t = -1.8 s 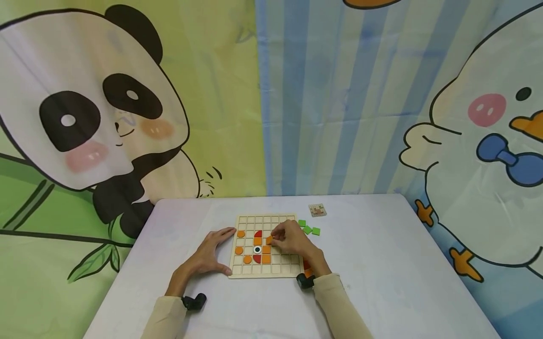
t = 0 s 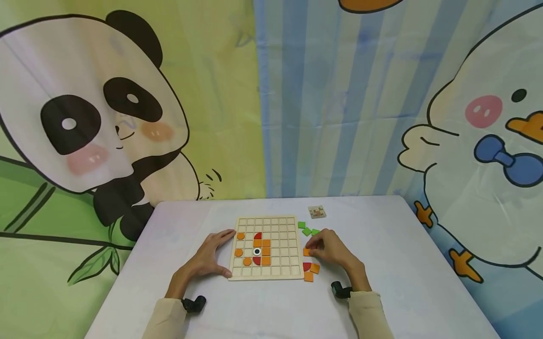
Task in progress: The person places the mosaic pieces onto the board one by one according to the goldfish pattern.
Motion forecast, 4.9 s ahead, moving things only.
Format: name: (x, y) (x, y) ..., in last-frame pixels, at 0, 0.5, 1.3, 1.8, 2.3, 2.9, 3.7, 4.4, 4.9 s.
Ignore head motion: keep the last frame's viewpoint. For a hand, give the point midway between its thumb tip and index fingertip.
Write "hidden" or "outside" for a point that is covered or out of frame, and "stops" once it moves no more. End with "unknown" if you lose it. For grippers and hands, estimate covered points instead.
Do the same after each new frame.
orange square tile: (307, 252) (307, 250) (280, 258) (276, 261) stops
orange square tile: (315, 268) (315, 268) (315, 268) (315, 268) (315, 268) (315, 268) (315, 262) (290, 248) (280, 248)
right hand: (306, 253) (307, 253) (280, 262) (274, 263) (281, 258) (309, 265) (314, 266) (288, 252) (278, 251)

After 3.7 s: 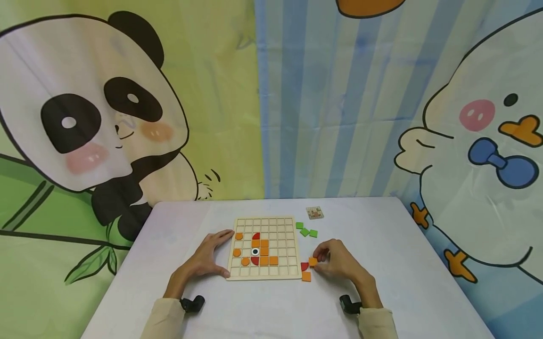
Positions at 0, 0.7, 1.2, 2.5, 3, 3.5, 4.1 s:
orange square tile: (313, 262) (288, 248) (279, 249) (273, 251) stops
orange square tile: (306, 277) (306, 277) (306, 277) (306, 277) (306, 277) (307, 275) (303, 259)
right hand: (312, 266) (286, 252) (276, 251) (279, 250) (302, 274) (308, 278) (302, 263)

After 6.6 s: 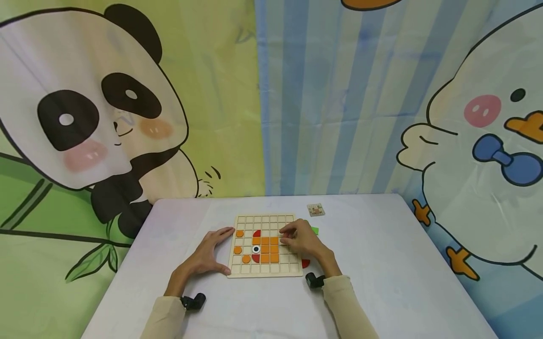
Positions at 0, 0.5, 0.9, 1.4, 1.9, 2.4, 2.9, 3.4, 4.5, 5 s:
red quarter-circle tile: (305, 264) (305, 264) (305, 264) (306, 263) (308, 262) (297, 257) (288, 258) stops
right hand: (278, 238) (295, 243) (305, 261) (305, 266) (306, 264) (294, 259) (285, 257) stops

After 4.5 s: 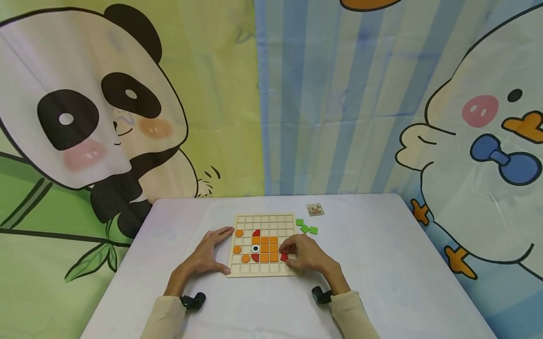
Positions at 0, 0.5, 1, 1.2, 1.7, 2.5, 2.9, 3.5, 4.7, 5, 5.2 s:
green square tile: (313, 230) (313, 230) (313, 230) (313, 230) (313, 230) (313, 230) (313, 230) (313, 230) (313, 231) (307, 228) (300, 229)
right hand: (281, 258) (281, 259) (280, 259) (280, 259) (282, 259) (280, 257) (281, 258) (281, 258) (312, 232) (305, 230) (296, 231)

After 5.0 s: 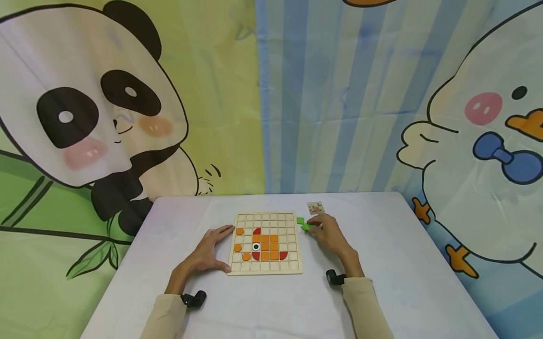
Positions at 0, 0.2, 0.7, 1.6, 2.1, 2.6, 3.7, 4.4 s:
green square tile: (308, 227) (300, 227) (292, 230) stops
green square tile: (305, 227) hidden hidden (305, 226) (307, 229) (287, 228) (282, 230) (282, 230)
right hand: (306, 228) (297, 230) (291, 231) (302, 228) (304, 230) (284, 230) (287, 223) (297, 220)

